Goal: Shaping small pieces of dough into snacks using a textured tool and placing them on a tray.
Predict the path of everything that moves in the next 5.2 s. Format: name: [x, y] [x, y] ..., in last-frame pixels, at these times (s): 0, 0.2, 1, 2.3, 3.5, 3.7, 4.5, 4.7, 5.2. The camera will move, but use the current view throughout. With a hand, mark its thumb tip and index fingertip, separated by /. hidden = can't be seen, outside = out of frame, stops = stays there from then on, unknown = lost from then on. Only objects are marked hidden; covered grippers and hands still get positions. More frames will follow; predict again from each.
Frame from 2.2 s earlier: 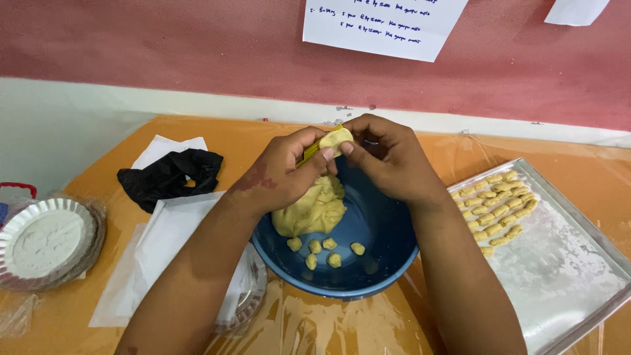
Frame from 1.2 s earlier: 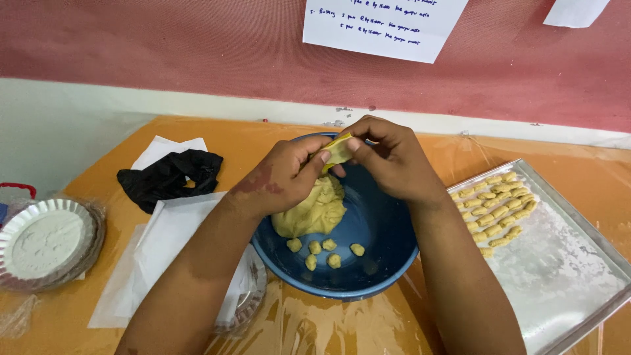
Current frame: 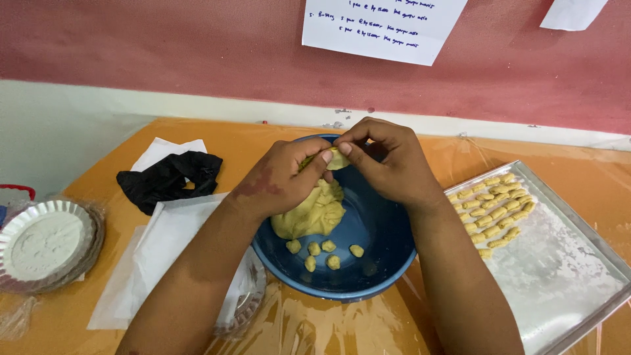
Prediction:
yellow ridged plastic paddle: [323, 156] [314, 155] [319, 148] [337, 148] [316, 153] [314, 153] [320, 148] [320, 154] [328, 148]
flattened then rolled dough piece: [336, 159] [328, 148] [332, 147] [341, 153] [333, 145] [331, 145] [330, 147] [331, 154] [336, 152]
left hand: [328, 153]/[337, 170] [330, 155]/[332, 164] [328, 152]/[336, 167] [326, 152]/[322, 180] [332, 157]/[325, 167] [326, 156]/[322, 167] [325, 157]/[324, 152] [326, 165]/[323, 161] [324, 148]/[326, 168]
right hand: [341, 143]/[337, 142] [337, 151]/[331, 136] [339, 150]/[331, 131] [345, 149]/[337, 143] [341, 150]/[334, 129] [348, 144]/[338, 124] [349, 145]/[337, 126] [343, 145]/[337, 133] [343, 144]/[337, 139]

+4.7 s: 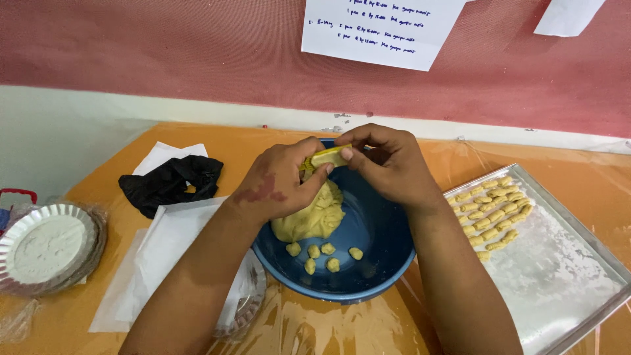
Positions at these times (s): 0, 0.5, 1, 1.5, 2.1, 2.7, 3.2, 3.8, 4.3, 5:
yellow ridged plastic paddle: [319, 158] [327, 151] [320, 162] [314, 152] [325, 148] [331, 151] [320, 156] [332, 148] [336, 148] [339, 150]
flattened then rolled dough piece: [330, 158] [335, 156] [336, 157] [334, 141] [334, 142] [338, 148] [337, 147] [340, 146] [342, 147] [346, 149]
left hand: [326, 169]/[322, 164] [323, 152]/[326, 171] [327, 167]/[328, 168] [327, 160]/[329, 162] [316, 151]/[322, 166] [318, 150]/[314, 177] [322, 162]/[321, 175] [323, 153]/[316, 181] [317, 152]/[312, 181] [322, 163]/[324, 178]
right hand: [342, 148]/[336, 137] [342, 148]/[336, 142] [339, 149]/[333, 149] [352, 143]/[343, 118] [358, 140]/[343, 118] [353, 142]/[339, 127] [349, 140]/[341, 124] [353, 138]/[342, 122] [346, 148]/[336, 131] [339, 148]/[336, 134]

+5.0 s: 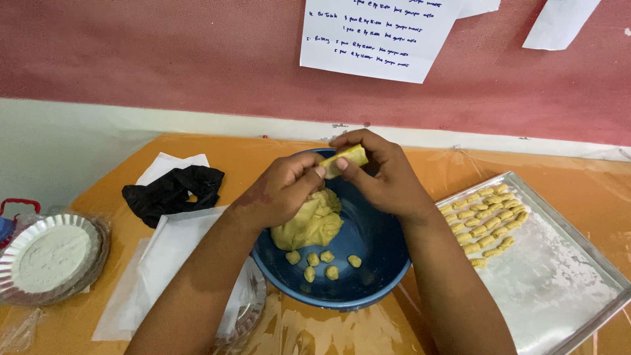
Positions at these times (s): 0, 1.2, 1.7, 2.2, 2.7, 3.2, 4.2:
yellow ridged plastic paddle: [336, 161] [321, 158] [318, 162] [315, 160] [311, 161] [312, 161] [317, 166]
flattened then rolled dough piece: [343, 160] [328, 156] [330, 161] [327, 153] [322, 155] [323, 155] [326, 166]
left hand: [320, 173]/[323, 188] [320, 162]/[322, 178] [320, 160]/[316, 184] [324, 164]/[327, 173] [325, 161]/[323, 165] [326, 164]/[325, 167] [326, 176]/[323, 180]
right hand: [336, 158]/[333, 145] [346, 153]/[334, 139] [348, 149]/[332, 151] [337, 160]/[333, 141] [342, 156]/[333, 145] [336, 163]/[329, 149] [347, 151]/[337, 154]

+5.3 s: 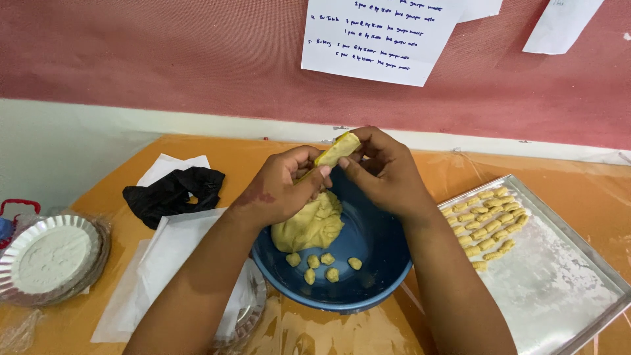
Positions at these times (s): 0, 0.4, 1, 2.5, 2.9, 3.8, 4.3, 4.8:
yellow ridged plastic paddle: [331, 152] [335, 156] [329, 159] [340, 155] [337, 156] [338, 159] stops
flattened then rolled dough piece: [338, 151] [341, 152] [337, 152] [344, 145] [341, 142] [344, 144] stops
left hand: [327, 169]/[333, 175] [327, 169]/[335, 179] [316, 150]/[328, 182] [333, 184]/[344, 169] [331, 185]/[341, 165] [331, 191]/[343, 170] [333, 189]/[346, 169] [328, 195]/[342, 174]
right hand: [340, 160]/[340, 141] [334, 171]/[337, 135] [350, 153]/[342, 136] [327, 178]/[332, 134] [331, 170]/[334, 133] [336, 166]/[352, 114] [332, 171]/[348, 115] [339, 157]/[358, 111]

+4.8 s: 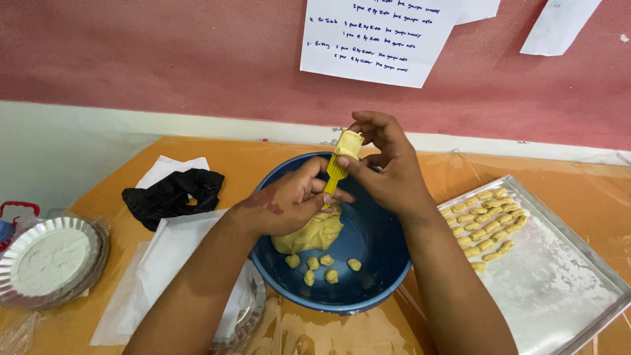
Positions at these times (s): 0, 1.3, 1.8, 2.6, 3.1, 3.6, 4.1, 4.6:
yellow ridged plastic paddle: [339, 164] [344, 158] [343, 155] [341, 154] [344, 156] [346, 158] [331, 141] [309, 129]
flattened then rolled dough piece: [349, 145] [364, 130] [498, 88] [539, 234] [520, 238] [522, 239] [518, 238] [511, 237]
left hand: [329, 196]/[342, 175] [330, 193]/[343, 174] [329, 189]/[343, 171] [333, 192]/[340, 168] [333, 191]/[340, 173] [333, 192]/[342, 177] [319, 177]/[330, 161] [299, 156]/[305, 147]
right hand: [339, 159]/[358, 113] [358, 140]/[366, 122] [514, 97]/[498, 86] [531, 240]/[535, 232] [523, 244]/[523, 235] [518, 249]/[516, 236] [511, 212]/[509, 203] [338, 246]/[337, 232]

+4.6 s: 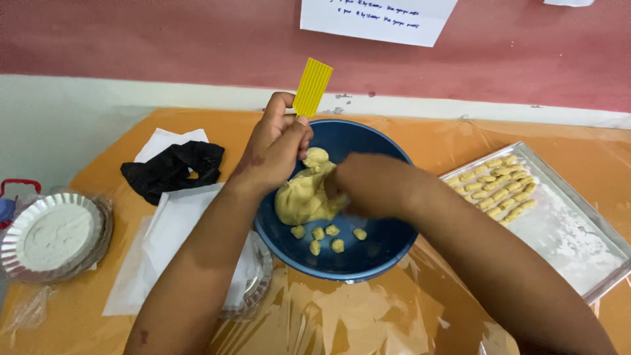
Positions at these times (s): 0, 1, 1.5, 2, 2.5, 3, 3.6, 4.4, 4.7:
yellow ridged plastic paddle: [312, 91] [307, 100] [315, 106] [314, 121] [321, 124] [321, 127] [320, 134] [327, 129] [319, 133]
small dough ball: [360, 234] [346, 129] [350, 105] [334, 117] [334, 119] [335, 125] stops
left hand: [301, 120]/[307, 110] [314, 127]/[310, 106] [306, 127]/[313, 122] [326, 121]/[321, 136] [331, 128]/[331, 133] [330, 123]/[329, 138] [338, 139]/[326, 143] [320, 124]/[319, 151] [327, 131]/[322, 150]
right hand: [343, 213]/[341, 199] [335, 153]/[320, 128] [341, 110]/[337, 92] [324, 133]/[329, 100] [334, 119]/[334, 99] [332, 125]/[330, 115] [335, 122]/[329, 118] [332, 128]/[326, 120] [346, 112]/[329, 125]

